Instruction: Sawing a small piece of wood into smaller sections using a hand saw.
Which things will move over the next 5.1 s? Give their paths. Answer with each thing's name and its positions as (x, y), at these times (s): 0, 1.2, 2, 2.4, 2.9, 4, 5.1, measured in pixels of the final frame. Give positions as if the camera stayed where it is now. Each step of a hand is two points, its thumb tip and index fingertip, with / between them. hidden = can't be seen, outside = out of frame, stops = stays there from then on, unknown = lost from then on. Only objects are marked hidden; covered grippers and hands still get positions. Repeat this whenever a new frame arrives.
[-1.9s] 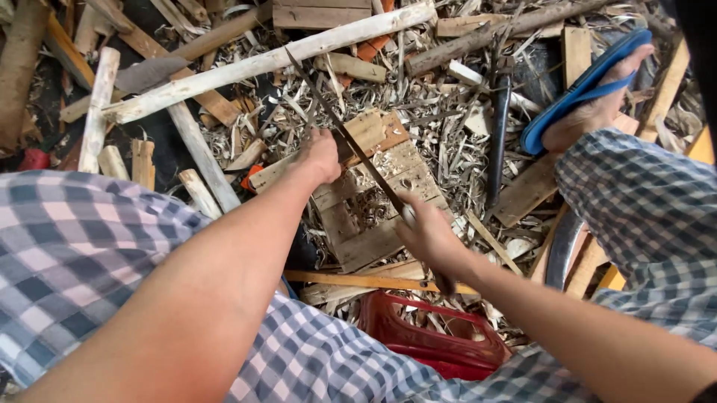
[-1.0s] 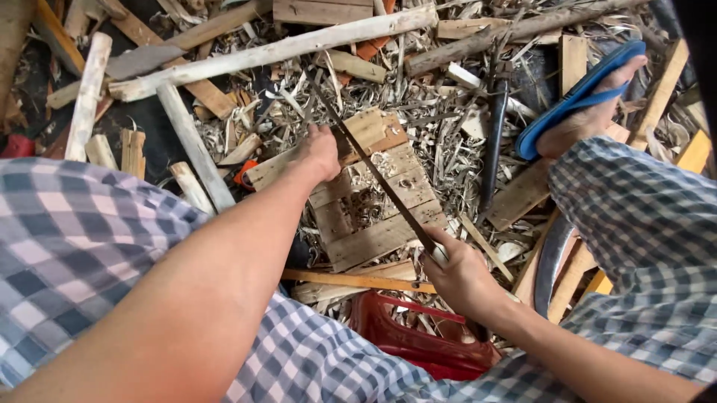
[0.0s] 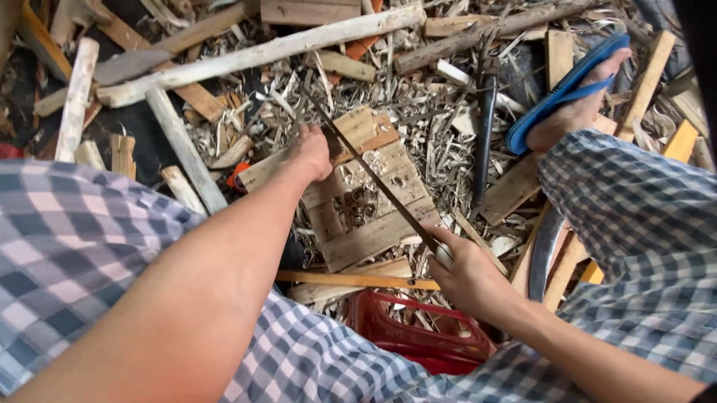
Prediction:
hand saw: (406, 214) (361, 164) (393, 206) (395, 197) (395, 184) (369, 169) (404, 222)
right hand: (425, 260)/(414, 228) (377, 211)/(372, 183) (408, 250)/(400, 221) (411, 243)/(404, 213) (416, 235)/(407, 198) (383, 216)/(377, 188) (426, 266)/(412, 228)

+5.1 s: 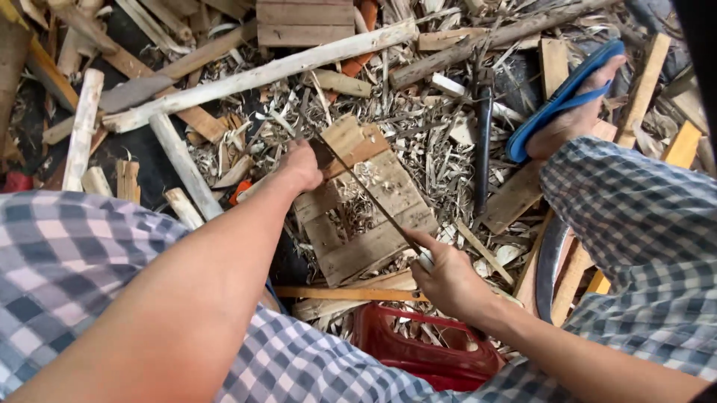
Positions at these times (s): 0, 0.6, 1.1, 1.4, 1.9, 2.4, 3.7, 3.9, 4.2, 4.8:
hand saw: (398, 227) (371, 188) (381, 199) (371, 194) (351, 168) (388, 206) (384, 206) (375, 201) (363, 175) (376, 194)
left hand: (313, 177)/(303, 149) (328, 184)/(314, 155) (330, 180)/(314, 153) (324, 182)/(311, 153) stops
right hand: (421, 270)/(406, 233) (395, 226)/(387, 197) (400, 241)/(392, 210) (387, 231)/(381, 201) (365, 206)/(363, 184) (407, 248)/(398, 216) (398, 236)/(393, 204) (389, 240)/(384, 203) (375, 221)/(367, 196) (394, 230)/(381, 200)

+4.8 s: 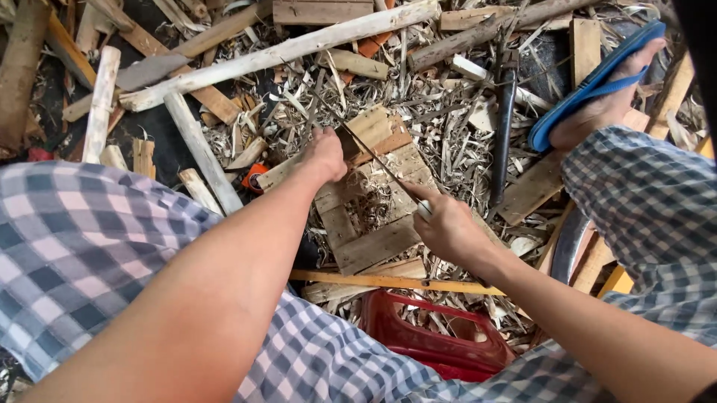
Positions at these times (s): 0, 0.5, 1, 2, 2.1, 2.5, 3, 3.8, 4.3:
hand saw: (399, 182) (384, 171) (386, 180) (393, 201) (412, 222) (401, 208) (396, 204) (364, 168) (359, 165)
right hand: (416, 220)/(403, 188) (399, 218)/(393, 191) (411, 220)/(404, 190) (409, 239)/(405, 201) (425, 260)/(420, 220) (412, 248)/(401, 214) (409, 245)/(399, 208) (377, 212)/(371, 182) (372, 208)/(366, 182)

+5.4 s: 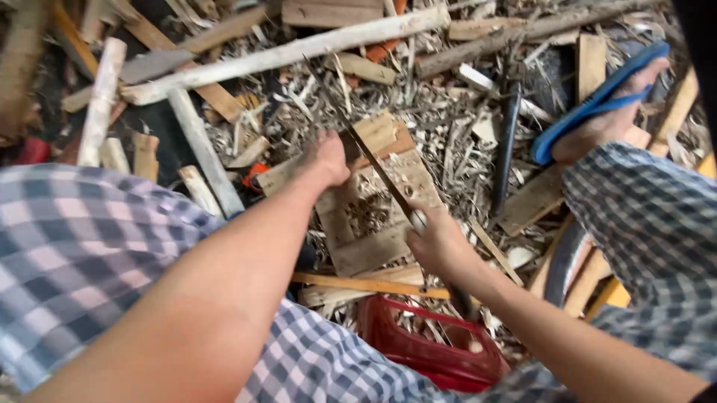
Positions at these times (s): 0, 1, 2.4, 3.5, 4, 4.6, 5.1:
hand saw: (393, 191) (380, 151) (381, 166) (387, 183) (374, 174) (405, 212) (392, 196)
right hand: (408, 235)/(402, 208) (392, 202)/(391, 174) (404, 218)/(395, 191) (424, 228)/(428, 209) (397, 223)/(389, 196) (417, 257)/(412, 223) (410, 249)/(402, 215)

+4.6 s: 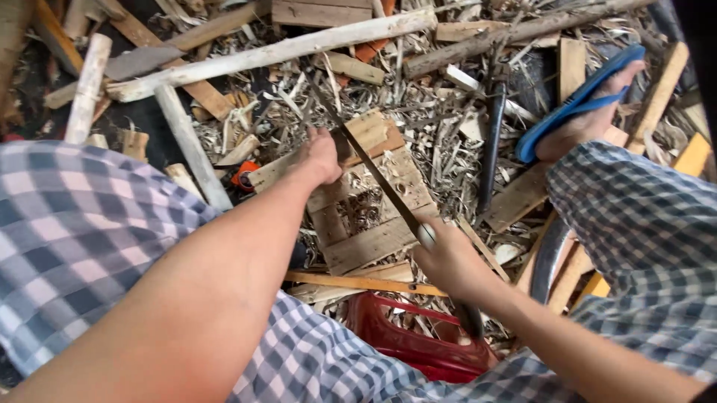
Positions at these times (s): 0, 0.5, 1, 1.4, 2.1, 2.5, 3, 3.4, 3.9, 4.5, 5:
hand saw: (399, 205) (387, 190) (377, 181) (364, 160) (397, 210) (414, 217) (418, 196) (415, 209) (406, 206) stops
right hand: (409, 247)/(405, 216) (403, 240)/(396, 209) (394, 232)/(386, 202) (381, 207)/(374, 183) (411, 255)/(401, 224) (441, 262)/(425, 227) (444, 245)/(433, 212) (437, 255)/(432, 227) (428, 251)/(420, 221) (429, 252)/(419, 219) (436, 251)/(426, 220)

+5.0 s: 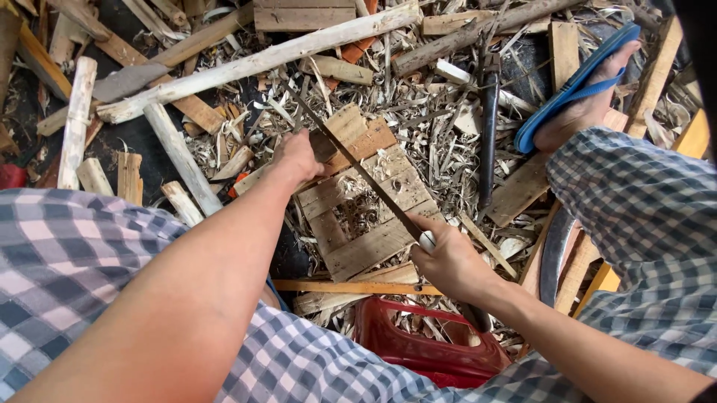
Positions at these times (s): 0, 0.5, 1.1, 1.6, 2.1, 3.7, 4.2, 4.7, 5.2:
hand saw: (394, 208) (399, 212) (410, 203) (407, 209) (392, 193) (375, 189) (366, 177) (366, 176) (359, 176)
left hand: (323, 172)/(307, 140) (307, 146)/(299, 137) (323, 171)/(307, 139) (321, 171)/(304, 137) (323, 170)/(302, 139) (317, 170)/(295, 136) (315, 170)/(296, 140) (320, 173)/(303, 141) (317, 175)/(301, 145)
right hand: (425, 253)/(413, 220) (430, 254)/(415, 223) (433, 247)/(423, 217) (429, 250)/(419, 216) (418, 241)/(410, 209) (397, 228)/(383, 194) (388, 222)/(374, 192) (383, 225)/(372, 192) (376, 220)/(367, 191)

